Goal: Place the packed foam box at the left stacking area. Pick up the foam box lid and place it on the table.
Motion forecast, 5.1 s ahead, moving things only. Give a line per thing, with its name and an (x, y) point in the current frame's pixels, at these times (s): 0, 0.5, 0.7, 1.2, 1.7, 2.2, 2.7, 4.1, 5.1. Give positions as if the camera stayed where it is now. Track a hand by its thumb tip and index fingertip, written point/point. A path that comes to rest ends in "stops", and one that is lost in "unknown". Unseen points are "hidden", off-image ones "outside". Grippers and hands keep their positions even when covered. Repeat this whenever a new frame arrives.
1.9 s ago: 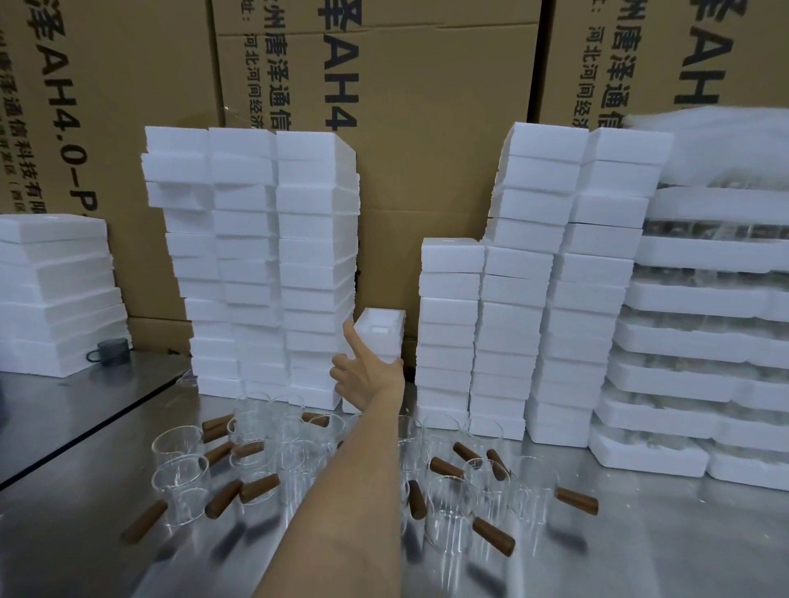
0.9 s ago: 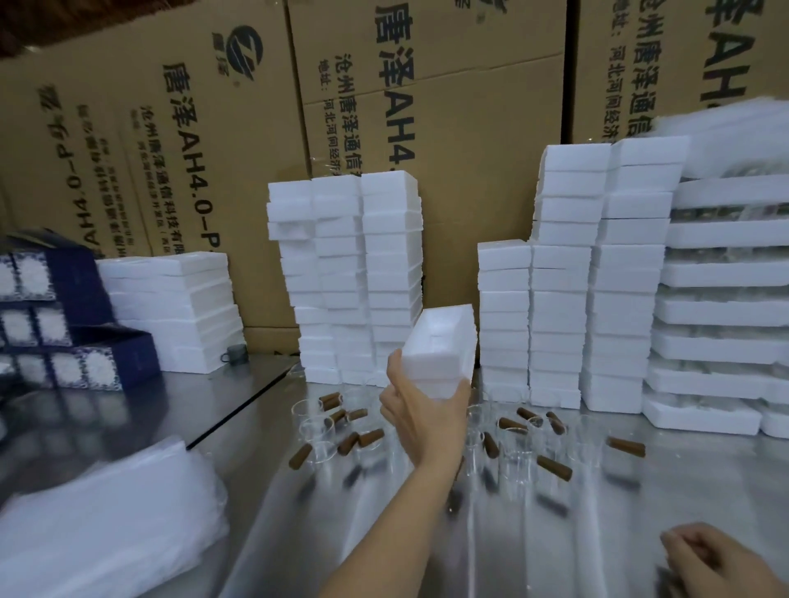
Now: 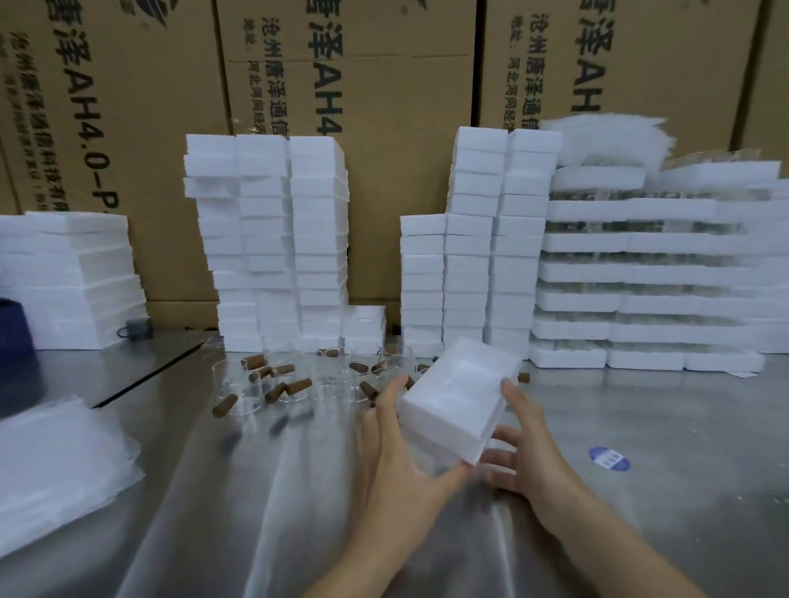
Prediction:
white foam box base: (461, 391) (580, 377) (595, 413) (608, 423) stops
white foam box lid: (446, 444) (573, 436) (598, 462) (613, 474) stops
glass cup with wooden handle: (243, 393) (243, 393) (243, 393) (230, 394) (220, 384) (426, 375) (452, 383) (460, 376) (442, 403)
left hand: (487, 469)/(409, 375) (458, 466)/(430, 383) (420, 443)/(425, 417) (228, 400)/(212, 393) (195, 390)/(221, 406) (431, 414)/(438, 419) (460, 417)/(468, 415) (466, 433)/(437, 428) (458, 431)/(435, 370)
right hand: (501, 383)/(499, 384) (615, 380)/(590, 392) (642, 396)/(635, 413) (509, 398)/(502, 396) (503, 408)/(499, 417) (461, 415)/(458, 427) (452, 412)/(450, 410) (445, 410)/(429, 417) (477, 410)/(469, 383)

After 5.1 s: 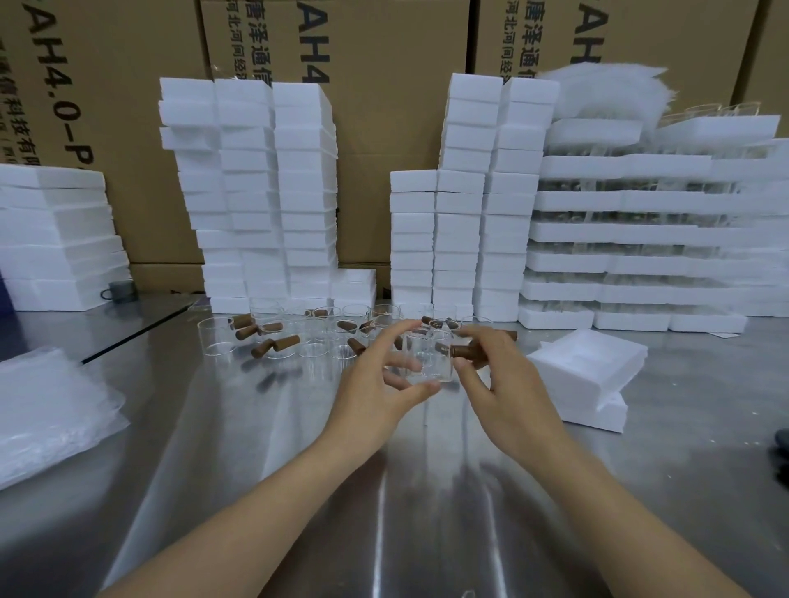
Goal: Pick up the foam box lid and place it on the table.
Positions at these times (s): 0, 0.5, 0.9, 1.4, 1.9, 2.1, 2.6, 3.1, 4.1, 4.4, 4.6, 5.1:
glass cup with wooden handle: (429, 355) (426, 349) (416, 357) (419, 359) (428, 359) (423, 350) (416, 354) (423, 362) (523, 301) (455, 346) (467, 345) (500, 323)
left hand: (443, 378)/(421, 319) (434, 373)/(414, 312) (433, 381)/(409, 314) (430, 386)/(417, 327) (429, 386)/(419, 327) (426, 383)/(414, 323) (430, 382)/(423, 320) (424, 386)/(430, 332) (383, 353)/(393, 309) (380, 354)/(390, 320) (320, 318)/(328, 305) (79, 391)/(46, 401)
right hand: (462, 359)/(455, 333) (437, 371)/(448, 322) (428, 382)/(438, 328) (423, 385)/(436, 329) (420, 383)/(432, 321) (431, 382)/(445, 319) (425, 381)/(443, 311) (452, 369)/(449, 379) (554, 328)/(546, 322) (485, 354)/(486, 372) (499, 355)/(500, 375) (528, 341)/(521, 350)

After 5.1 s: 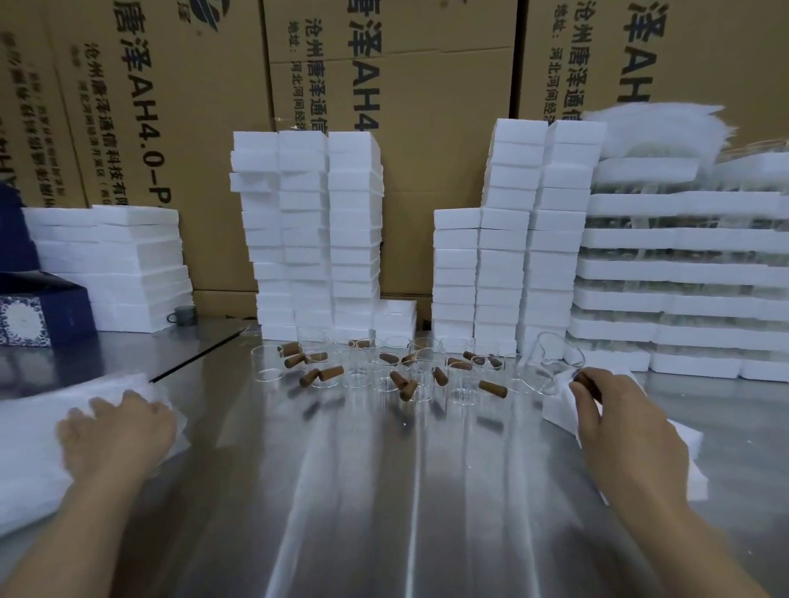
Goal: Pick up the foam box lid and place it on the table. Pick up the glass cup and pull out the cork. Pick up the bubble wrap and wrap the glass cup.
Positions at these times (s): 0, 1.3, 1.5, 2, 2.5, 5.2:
glass cup with wooden handle: (551, 365) (513, 369) (515, 368) (506, 373) (496, 364) hidden
clear bubble wrap bag: (80, 438) (236, 372) (319, 429) (359, 459) (399, 462) (521, 450)
left hand: (153, 410)/(125, 416) (302, 363)/(277, 357) (403, 415)/(382, 395) (407, 447)/(390, 448) (433, 416)/(428, 428) (497, 414)/(485, 379)
right hand: (581, 386)/(574, 394) (540, 388)/(542, 380) (541, 394)/(544, 386) (532, 399)/(530, 395) (510, 394)/(514, 385) unknown

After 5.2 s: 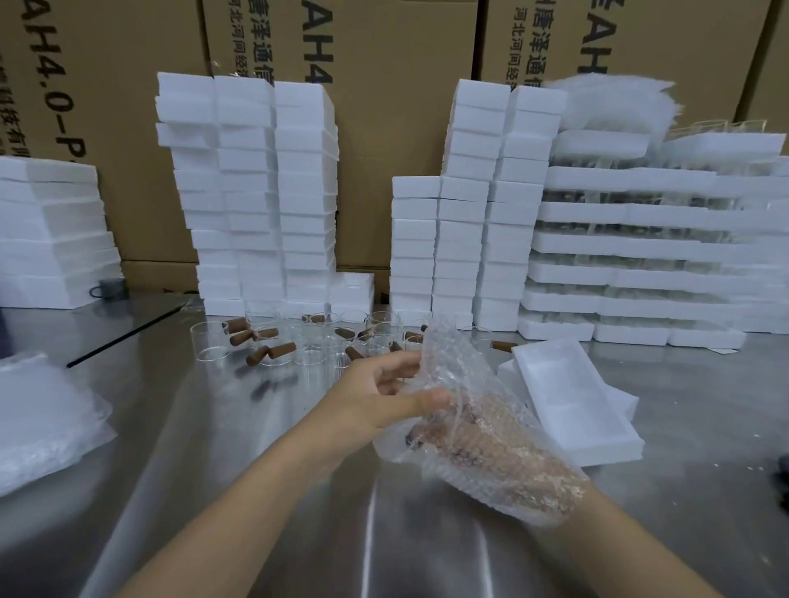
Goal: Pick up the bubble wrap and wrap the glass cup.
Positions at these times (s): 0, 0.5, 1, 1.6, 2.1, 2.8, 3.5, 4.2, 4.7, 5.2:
glass cup with wooden handle: hidden hidden (407, 382) (392, 377) (408, 377) (423, 386) (419, 406) (420, 401) (410, 396) (430, 396)
clear bubble wrap bag: (475, 425) (474, 424) (451, 394) (432, 369) (443, 361) (458, 359) (440, 402) (429, 400) (413, 398) (432, 398)
left hand: (452, 392)/(440, 354) (442, 378)/(429, 354) (416, 348)/(409, 346) (397, 335)/(398, 337) (407, 346)/(408, 352) (412, 352)/(433, 384) (417, 362)/(450, 403) (401, 350)/(434, 379) (398, 341)/(412, 350) (429, 351)/(426, 347)

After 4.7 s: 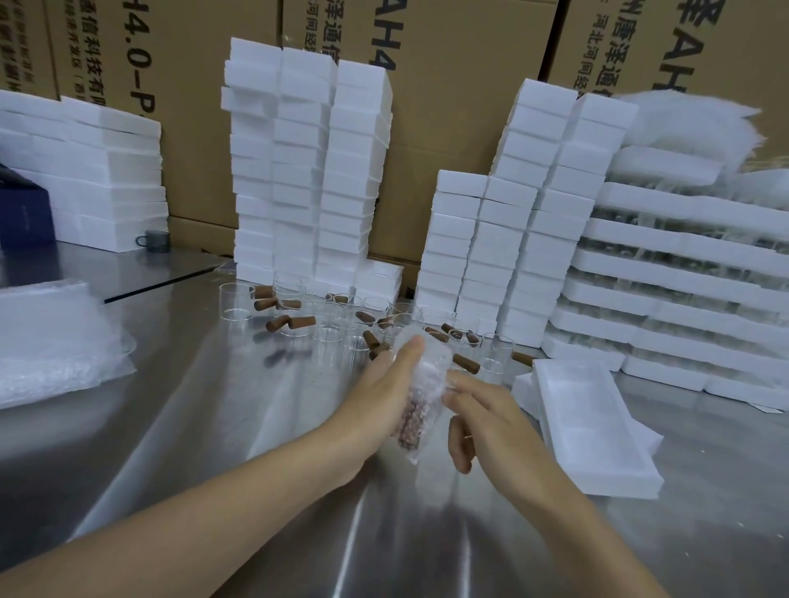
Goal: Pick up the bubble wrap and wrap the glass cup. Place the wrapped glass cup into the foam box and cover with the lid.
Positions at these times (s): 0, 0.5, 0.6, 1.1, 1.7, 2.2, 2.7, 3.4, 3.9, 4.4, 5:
white foam box base: (594, 427) (594, 427) (594, 427) (594, 427) (594, 427) (594, 427) (574, 422) (421, 423) (420, 423) (428, 428) (428, 428)
white foam box lid: (647, 439) (647, 439) (647, 439) (647, 439) (647, 439) (647, 439) (647, 439) (647, 439) (647, 439) (647, 439) (578, 411)
glass cup with wooden handle: (419, 385) (440, 388) (428, 377) (428, 380) (416, 385) (413, 389) (393, 354) (400, 341) (413, 357) (412, 385) (419, 391)
clear bubble wrap bag: (422, 387) (441, 391) (429, 381) (430, 380) (421, 385) (417, 389) (399, 356) (406, 340) (418, 355) (417, 385) (422, 391)
left hand: (417, 327)/(429, 341) (446, 341)/(444, 340) (439, 336)/(440, 331) (452, 385)/(431, 355) (443, 389)/(437, 375) (445, 389)/(427, 366) (417, 340)/(403, 331) (420, 341)/(401, 313) (426, 353)/(416, 341) (431, 392)/(417, 364) (395, 355)/(407, 349)
right hand: (445, 393)/(434, 416) (461, 381)/(447, 383) (458, 379)/(449, 397) (448, 400)/(435, 379) (472, 389)/(461, 355) (489, 394)/(490, 351) (529, 399)/(544, 363) (437, 428)/(415, 405) (431, 431)/(415, 412) (460, 407)/(457, 400) (545, 407)/(565, 376)

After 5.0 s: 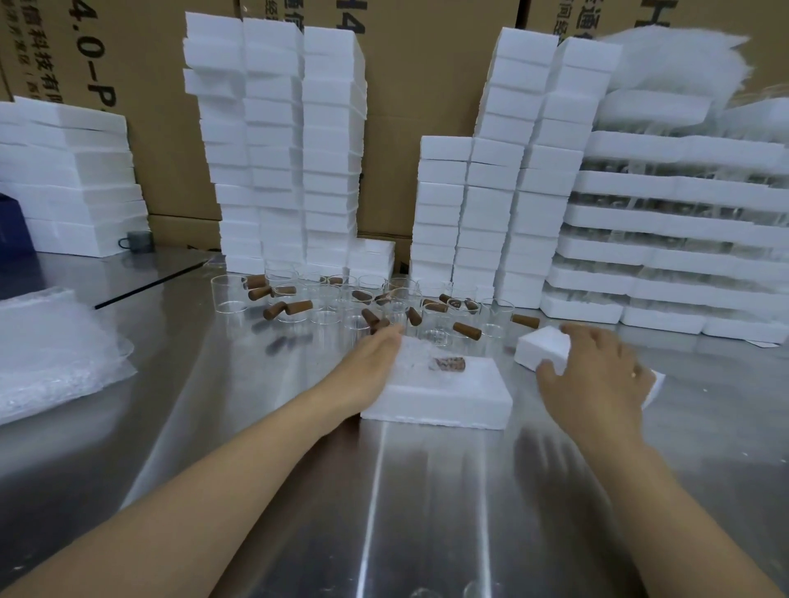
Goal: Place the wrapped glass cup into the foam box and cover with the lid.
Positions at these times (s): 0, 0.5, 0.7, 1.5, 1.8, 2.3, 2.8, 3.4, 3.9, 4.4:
white foam box base: (438, 392) (438, 392) (438, 392) (438, 392) (438, 392) (438, 392) (438, 403) (440, 400) (448, 417) (437, 445)
white foam box lid: (582, 364) (556, 315) (469, 286) (462, 318) (447, 347) (438, 356) (443, 355) (447, 351) (428, 344) (427, 363)
left hand: (396, 330)/(407, 322) (381, 324)/(386, 297) (414, 310)/(380, 236) (411, 297)/(394, 257) (408, 320)/(394, 315) (414, 336)/(390, 326) (406, 334)/(393, 354) (410, 326)/(408, 345) (385, 283)/(396, 281) (374, 284)/(379, 294)
right hand: (549, 364)/(566, 332) (588, 336)/(584, 326) (523, 309)/(512, 294) (539, 291)/(552, 259) (511, 312)/(490, 307) (496, 339)/(483, 317) (490, 337)/(486, 324) (496, 348)/(493, 333) (466, 355)/(430, 357) (467, 359)/(452, 335)

